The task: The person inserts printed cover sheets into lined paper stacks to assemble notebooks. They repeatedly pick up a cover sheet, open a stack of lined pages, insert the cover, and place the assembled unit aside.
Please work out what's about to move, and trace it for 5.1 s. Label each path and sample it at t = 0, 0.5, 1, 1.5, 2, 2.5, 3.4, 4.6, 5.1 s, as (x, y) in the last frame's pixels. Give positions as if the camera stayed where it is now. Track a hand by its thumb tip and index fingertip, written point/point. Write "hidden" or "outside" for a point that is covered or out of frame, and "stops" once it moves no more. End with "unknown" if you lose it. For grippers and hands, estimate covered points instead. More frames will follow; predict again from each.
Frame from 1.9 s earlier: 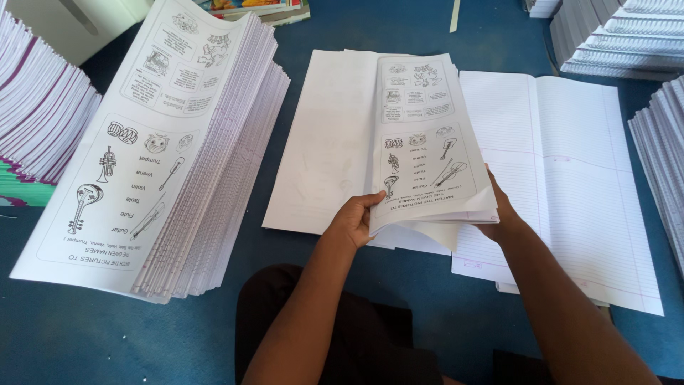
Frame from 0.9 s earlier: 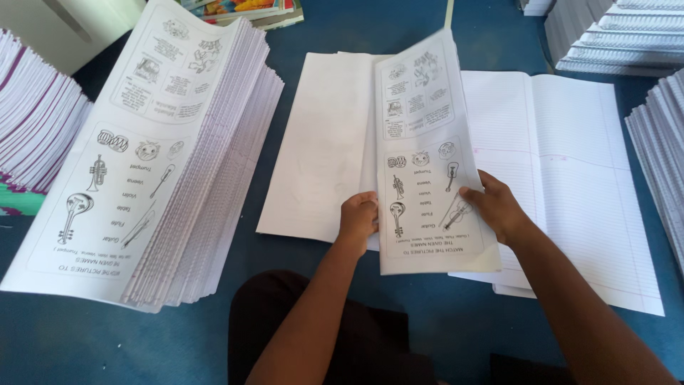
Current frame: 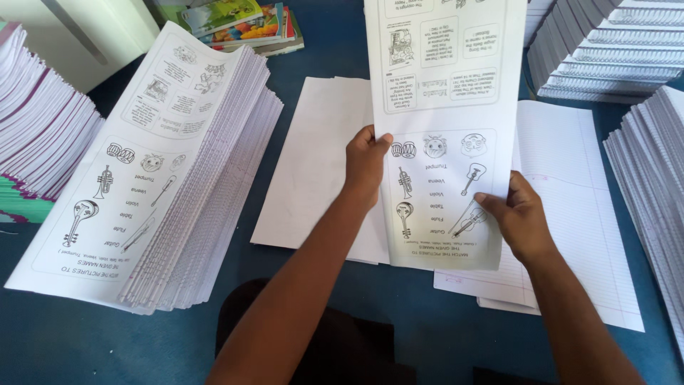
folded booklet with printed instrument cover: (447, 126) (486, 110) (492, 122) (491, 123) (491, 124) (486, 122) (314, 95) (168, 162) (174, 160)
left hand: (390, 136)/(393, 134) (413, 129)/(419, 125) (408, 154)/(414, 146) (416, 158)/(421, 152) (407, 169)/(406, 155) (411, 173)/(413, 174) (254, 83)/(261, 80) (94, 163)/(97, 160) (99, 165)/(89, 153)
right hand: (478, 196)/(482, 181) (517, 138)/(532, 118) (512, 163)/(525, 136) (516, 156)/(523, 136) (507, 159)/(518, 136) (497, 176)/(500, 155) (344, 125)/(347, 107) (146, 203)/(169, 178) (158, 203)/(195, 166)

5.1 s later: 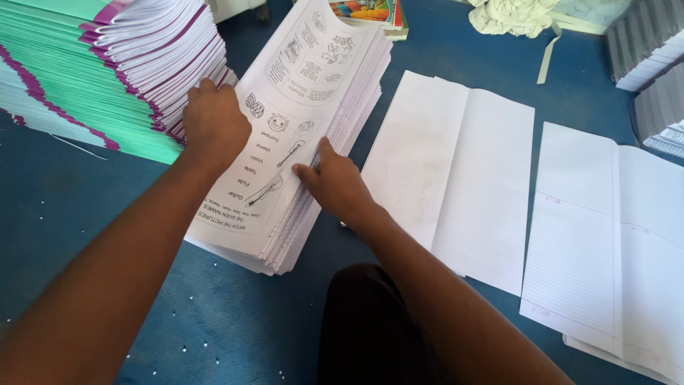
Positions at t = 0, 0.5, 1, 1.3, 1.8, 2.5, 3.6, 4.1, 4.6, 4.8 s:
folded booklet with printed instrument cover: (281, 126) (276, 126) (277, 110) stops
large creased lined sheet: (618, 227) (618, 227) (618, 227) (618, 227) (618, 227) (634, 242) (633, 241) (623, 243) stops
left hand: (233, 116)/(227, 102) (252, 116)/(232, 76) (405, 132)/(406, 111) (476, 195)/(480, 174) (511, 259)/(510, 241) (504, 263)/(503, 248) (561, 269)/(546, 278) (541, 272)/(531, 276) stops
right hand: (297, 168)/(329, 140) (325, 157)/(348, 139) (470, 197)/(478, 188) (546, 244)/(550, 238) (547, 318)/(554, 290) (563, 310)/(560, 305) (577, 300)/(573, 308) outside outside outside

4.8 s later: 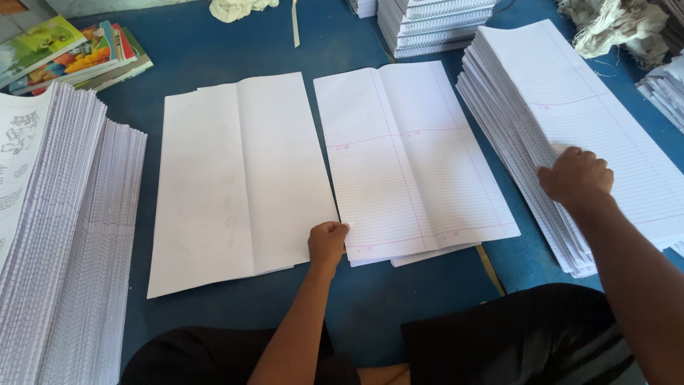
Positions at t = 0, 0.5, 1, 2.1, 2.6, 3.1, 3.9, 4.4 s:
large creased lined sheet: (406, 155) (406, 154) (403, 156) (382, 165) (380, 163) (371, 165) (416, 153) (421, 156)
folded bundle of lined pages: (577, 115) (568, 119) (506, 83) (420, 151) (426, 152) (430, 157) (468, 173) (440, 152)
left hand: (347, 225)/(348, 230) (345, 227)/(346, 231) (334, 224)/(338, 233) (323, 228)/(328, 232) (322, 224)/(327, 235) (354, 190)/(358, 195) (446, 201)/(444, 210) (452, 210)/(449, 215)
right hand: (537, 173)/(578, 162) (540, 176)/(564, 148) (528, 121)/(539, 100) (457, 153)/(468, 133) (455, 157)/(464, 140) (454, 164)/(465, 150) (468, 137)/(463, 157) (449, 177)/(452, 175)

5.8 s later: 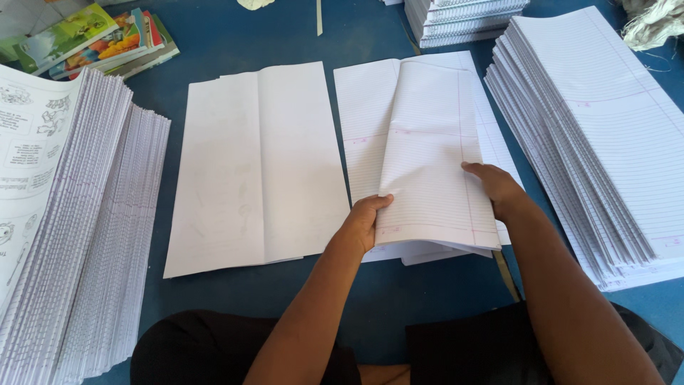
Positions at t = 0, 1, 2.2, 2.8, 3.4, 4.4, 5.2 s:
large creased lined sheet: (434, 155) (418, 146) (320, 166) (323, 166) (323, 166) (323, 166) (313, 152)
folded bundle of lined pages: (440, 158) (422, 149) (322, 168) (326, 167) (325, 167) (326, 168) (316, 154)
left hand: (390, 196)/(393, 201) (328, 209)/(333, 211) (177, 243)/(165, 244) (173, 244)/(166, 249) (158, 240)/(160, 249) (163, 238)/(162, 245) (174, 233)/(165, 238)
right hand: (466, 167)/(477, 179) (444, 172)/(450, 159) (342, 187)/(353, 179) (346, 192)/(356, 183) (344, 192)/(354, 184) (345, 193)/(356, 183) (337, 173)/(345, 165)

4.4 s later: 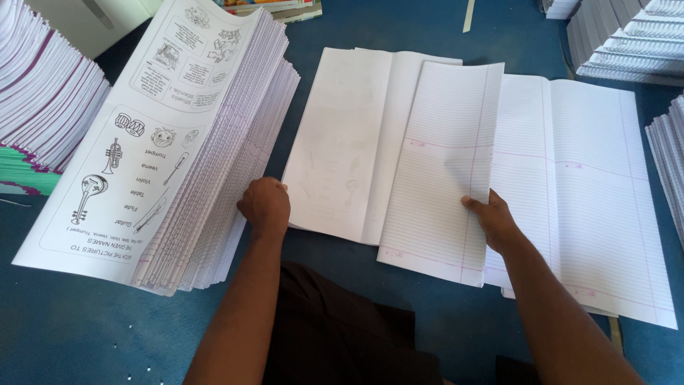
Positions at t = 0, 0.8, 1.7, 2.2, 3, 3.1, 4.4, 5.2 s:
large creased lined sheet: (447, 166) (445, 149) (425, 141) (447, 145) hidden hidden hidden hidden
folded bundle of lined pages: (449, 168) (447, 151) (428, 143) (454, 147) hidden hidden hidden hidden
printed cover sheet with blank back: (374, 144) (374, 142) (362, 130) (399, 128) (420, 146) (421, 146) (421, 145) (430, 149)
left hand: (283, 187)/(279, 193) (294, 185)/(284, 187) (340, 161)/(343, 169) (392, 185)/(399, 188) (391, 212)/(391, 197) (391, 212)/(391, 200) (372, 185)/(381, 192) (380, 197)/(385, 200)
right hand: (465, 199)/(472, 193) (466, 176)/(472, 171) (445, 161)/(454, 156) (441, 164)/(445, 157) (474, 140)/(447, 161) (454, 154)/(450, 166) (464, 156)/(457, 168) (461, 172)/(461, 159)

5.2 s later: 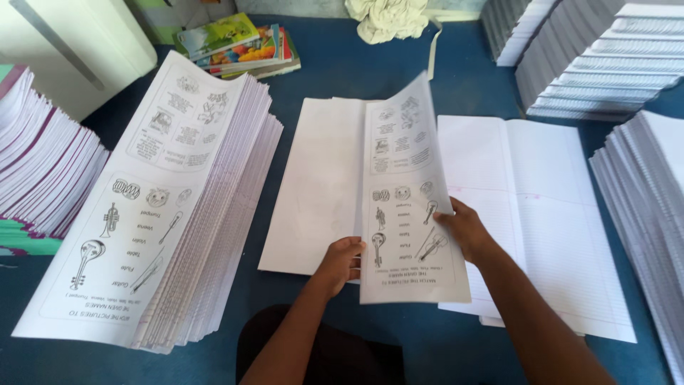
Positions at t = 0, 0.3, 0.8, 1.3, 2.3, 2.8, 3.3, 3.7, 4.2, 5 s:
printed cover sheet with blank back: (406, 195) (410, 182) (436, 136) (461, 109) (462, 127) (459, 120) (460, 119) (363, 75) (195, 120) (129, 195)
left hand: (363, 242)/(368, 243) (370, 195)/(378, 194) (390, 139)/(395, 136) (393, 146)/(396, 139) (387, 183)/(389, 177) (382, 187)/(386, 183) (375, 197)/(375, 204) (291, 142)/(296, 144) (136, 141)/(140, 144) (90, 209)/(80, 209)
right hand: (436, 215)/(436, 201) (448, 212)/(445, 196) (471, 182)/(471, 170) (496, 139)/(498, 118) (483, 165)/(481, 149) (477, 170)/(474, 151) (464, 195)/(465, 187) (398, 158)/(397, 147) (247, 166)/(246, 143) (161, 215)/(176, 204)

